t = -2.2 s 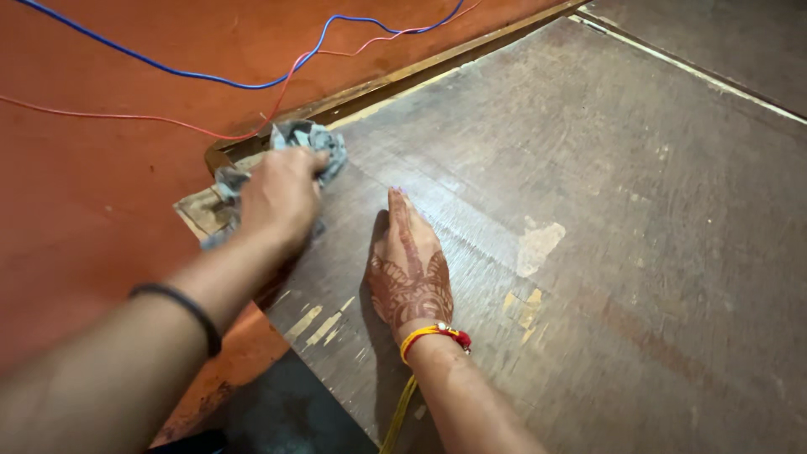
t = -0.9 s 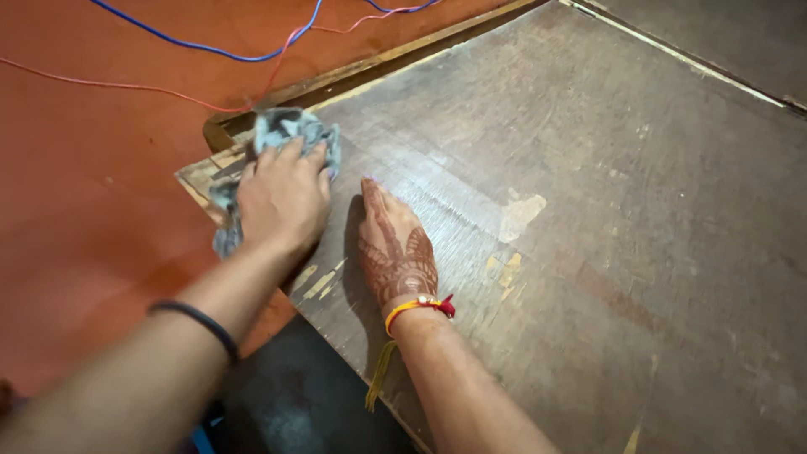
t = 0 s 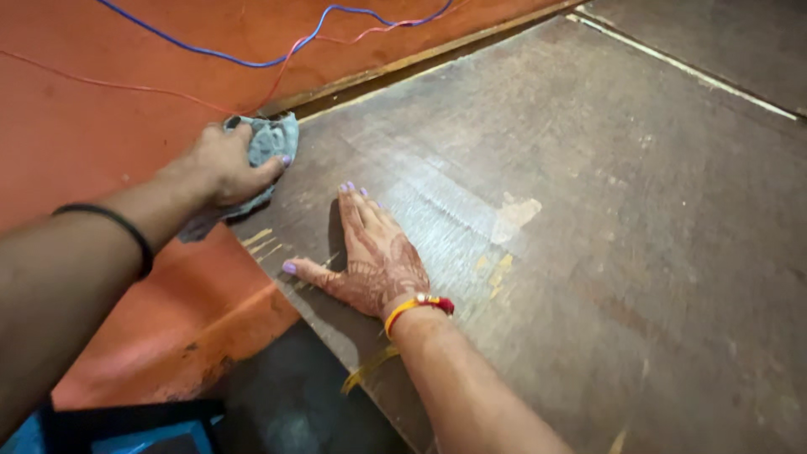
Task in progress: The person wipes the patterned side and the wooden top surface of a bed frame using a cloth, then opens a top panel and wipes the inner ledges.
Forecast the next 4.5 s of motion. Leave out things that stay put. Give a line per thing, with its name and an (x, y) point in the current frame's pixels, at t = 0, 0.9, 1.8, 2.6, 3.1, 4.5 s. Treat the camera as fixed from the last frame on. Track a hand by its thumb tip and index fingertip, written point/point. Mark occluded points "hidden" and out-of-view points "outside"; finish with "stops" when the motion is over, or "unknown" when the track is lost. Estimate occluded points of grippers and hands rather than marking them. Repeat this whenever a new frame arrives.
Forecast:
blue-grey cloth: (252, 164) (276, 211) (457, 285) (566, 326) (591, 330) outside
left hand: (286, 159)/(246, 127) (320, 223)/(327, 187) (478, 252)/(474, 202) (593, 311)/(602, 259) (620, 309)/(623, 271) outside
right hand: (289, 267)/(350, 181) (343, 244)/(338, 219) (612, 312)/(631, 258) (793, 417)/outside outside outside

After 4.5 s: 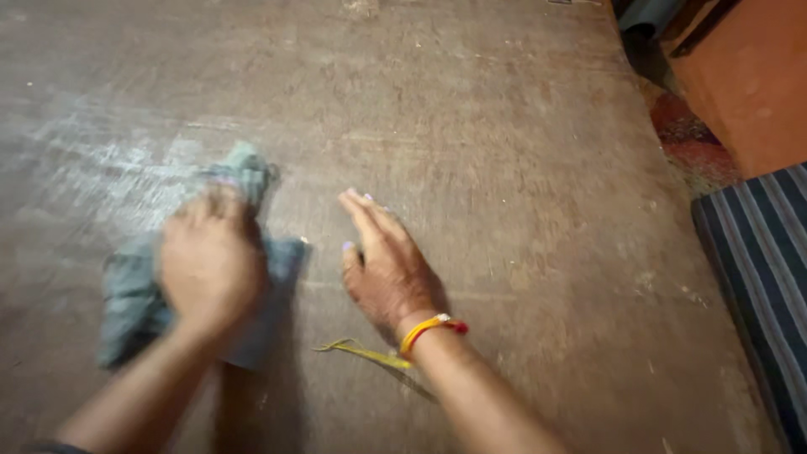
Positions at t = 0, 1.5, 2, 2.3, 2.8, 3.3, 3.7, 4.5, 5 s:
blue-grey cloth: (208, 265) (297, 294) (398, 276) (463, 245) (415, 269) (389, 347) (440, 270) (466, 430) (462, 314)
left hand: (240, 227)/(232, 195) (321, 275)/(329, 224) (452, 241)/(419, 177) (489, 288)/(524, 225) (447, 313)/(477, 263) (443, 374)/(485, 312) (502, 286)/(520, 245) outside/(562, 393) (536, 313)/(524, 255)
right hand: (352, 248)/(352, 191) (426, 295)/(433, 241) (510, 287)/(556, 223) (547, 323)/(576, 256) (496, 342)/(515, 287) (450, 387)/(459, 338) (537, 376)/(543, 315) (577, 408)/(575, 359) (597, 362)/(694, 311)

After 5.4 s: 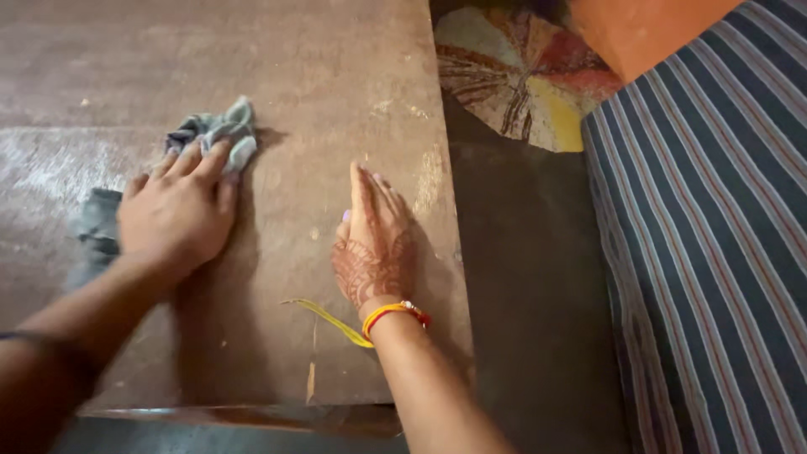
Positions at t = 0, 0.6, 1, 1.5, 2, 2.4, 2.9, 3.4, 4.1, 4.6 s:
blue-grey cloth: (170, 183) (233, 223) (307, 250) (319, 273) (228, 271) (256, 247) (284, 279) (161, 260) (174, 172) (227, 150)
left hand: (237, 183)/(226, 144) (222, 171)/(162, 114) (357, 240)/(360, 193) (371, 265)/(387, 203) (252, 218)/(240, 181) (300, 250)/(315, 202) (330, 252)/(328, 204) (211, 218)/(176, 182) (209, 150)/(221, 124) (270, 154)/(277, 130)
right hand: (352, 213)/(360, 162) (368, 213)/(391, 160) (372, 226)/(375, 180) (392, 210)/(388, 179) (379, 221)/(383, 179) (396, 247)/(375, 190) (356, 235)/(342, 190) (337, 235)/(327, 199) (296, 159)/(308, 116) (302, 130)/(310, 98)

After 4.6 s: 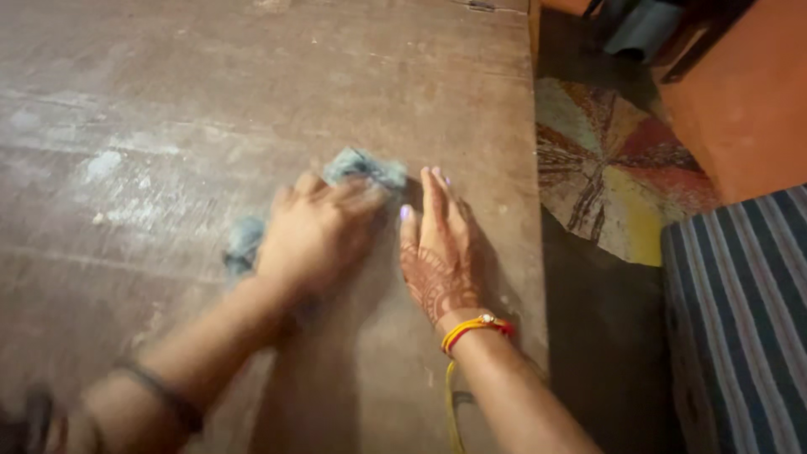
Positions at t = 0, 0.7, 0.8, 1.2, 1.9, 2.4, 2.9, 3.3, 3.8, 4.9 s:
blue-grey cloth: (315, 214) (313, 227) (320, 225) (332, 209) (362, 164) (369, 167) (423, 178) (457, 221) (420, 154) (265, 200)
left hand: (362, 230)/(376, 202) (355, 196)/(370, 162) (326, 162)/(319, 141) (370, 215)/(377, 171) (401, 170)/(414, 128) (408, 167)/(419, 125) (452, 204)/(470, 161) (487, 269)/(504, 208) (464, 162)/(472, 115) (287, 214)/(301, 173)
right hand: (407, 216)/(427, 177) (405, 233)/(418, 196) (406, 237)/(420, 196) (406, 226)/(415, 189) (438, 220)/(444, 168) (448, 201)/(471, 153) (473, 223)/(499, 157) (481, 206)/(507, 160) (488, 198)/(513, 155) (439, 207)/(433, 169)

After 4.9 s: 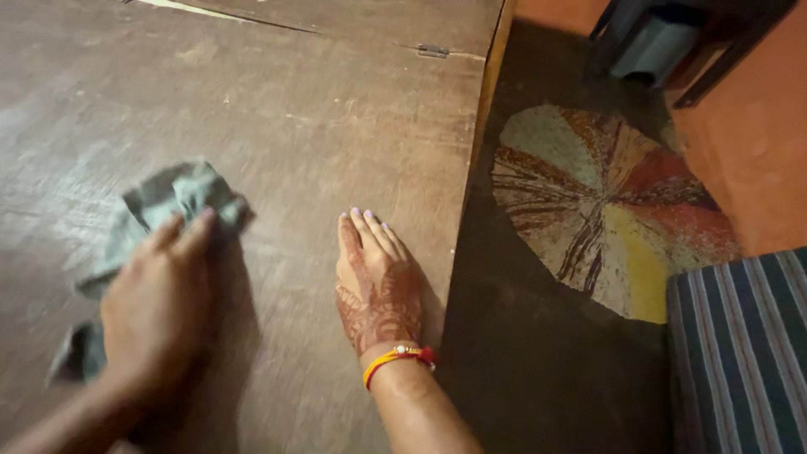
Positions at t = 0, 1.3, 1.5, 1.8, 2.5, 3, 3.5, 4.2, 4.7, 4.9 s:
blue-grey cloth: (158, 246) outside (30, 290) outside outside outside outside outside outside outside
left hand: (183, 261)/(207, 217) (77, 281)/(48, 250) (90, 306)/(97, 260) outside outside outside outside outside outside outside
right hand: (353, 254)/(350, 214) (126, 393)/(131, 334) (63, 404)/(87, 366) (42, 348)/(82, 352) (33, 276)/(33, 235) (44, 320)/(40, 261) outside outside outside outside

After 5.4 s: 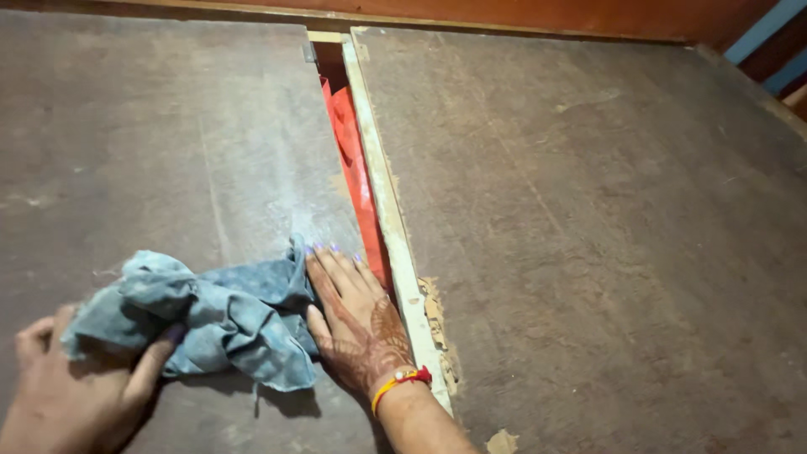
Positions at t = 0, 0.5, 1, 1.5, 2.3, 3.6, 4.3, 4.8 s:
blue-grey cloth: (208, 322) (296, 290) (355, 160) (322, 86) (314, 107) (291, 123) (138, 73) (81, 47)
left hand: (168, 347)/(152, 315) (254, 321)/(243, 279) (339, 136)/(344, 128) outside (376, 85)/(358, 66) (328, 127)/(332, 101) (173, 52)/(183, 18) (125, 40)/(143, 16)
right hand: (308, 311)/(312, 257) (379, 271)/(379, 229) (402, 177)/(406, 138) (394, 150)/(386, 118) (382, 136)/(391, 121) (364, 93)/(364, 110) (216, 70)/(194, 24) (168, 56)/outside

